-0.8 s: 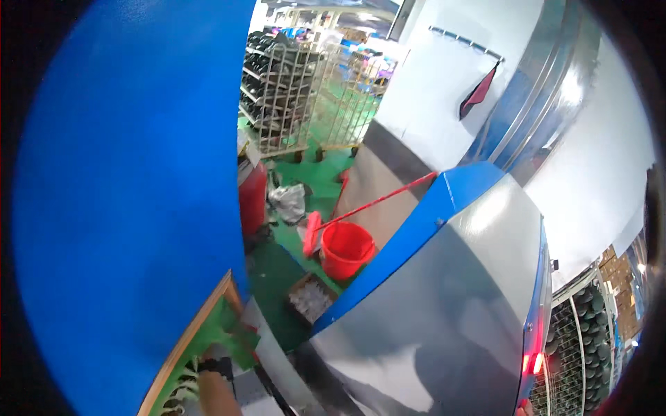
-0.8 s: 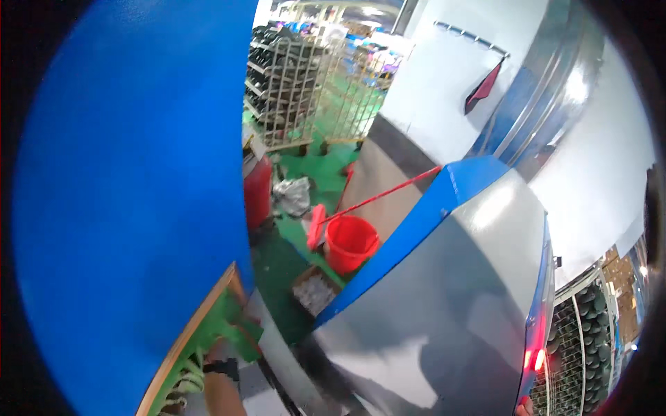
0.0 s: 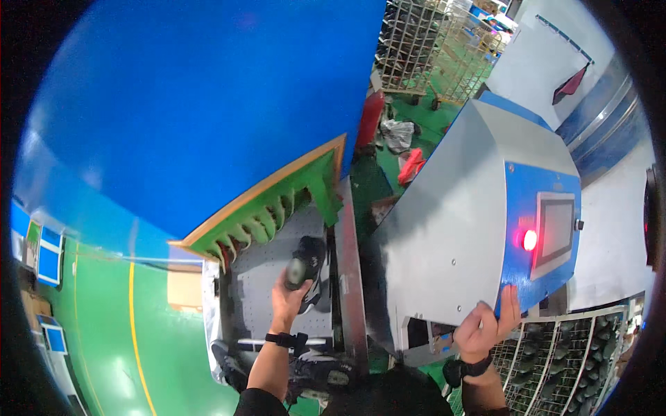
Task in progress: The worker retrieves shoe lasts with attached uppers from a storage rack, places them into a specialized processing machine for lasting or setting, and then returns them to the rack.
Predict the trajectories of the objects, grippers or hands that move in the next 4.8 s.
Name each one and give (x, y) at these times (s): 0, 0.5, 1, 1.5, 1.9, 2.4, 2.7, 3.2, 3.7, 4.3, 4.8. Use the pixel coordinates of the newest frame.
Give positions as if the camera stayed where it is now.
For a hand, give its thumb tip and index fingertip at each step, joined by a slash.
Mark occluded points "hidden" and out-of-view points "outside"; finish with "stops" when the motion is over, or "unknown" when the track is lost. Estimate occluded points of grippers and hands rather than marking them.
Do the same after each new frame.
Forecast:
black shoe on a last: (305, 262) (332, 325) (296, 292) hidden hidden hidden hidden hidden hidden hidden hidden
left hand: (311, 281)/(295, 270) (331, 364)/(300, 327) (293, 313)/(267, 293) (299, 239)/(293, 238) (359, 267)/(349, 257) (466, 355)/(455, 337) (542, 349)/(546, 336) (524, 368)/(526, 361) (544, 345)/(552, 332) (538, 348)/(545, 333) (549, 343)/(555, 329)
right hand: (484, 308)/(483, 305) (476, 301)/(474, 295) (466, 304)/(471, 299) (455, 314)/(463, 302) (455, 345)/(470, 319) (528, 385)/(534, 381) (523, 409)/(528, 410) (528, 380)/(534, 384) (533, 373)/(535, 371) (529, 364)/(526, 370) (541, 376)/(534, 385)

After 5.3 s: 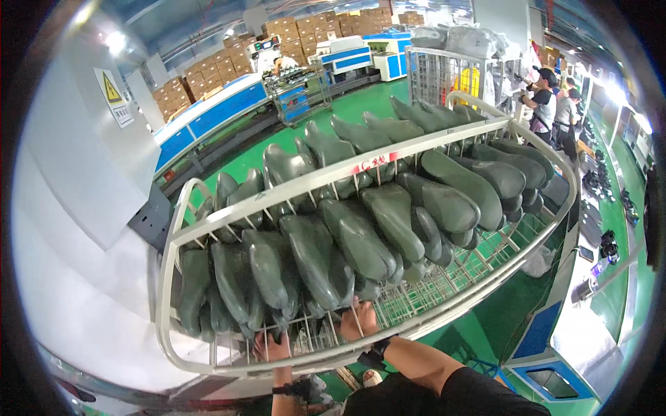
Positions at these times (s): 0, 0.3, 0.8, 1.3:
dark green shoe last: hidden (343, 305) (359, 311) (361, 312)
dark green shoe last: (273, 331) (275, 325) (274, 327) (294, 317)
right hand: (343, 317)/(352, 304) (341, 317)/(356, 316) (368, 335)/(372, 320) (354, 338)/(370, 326)

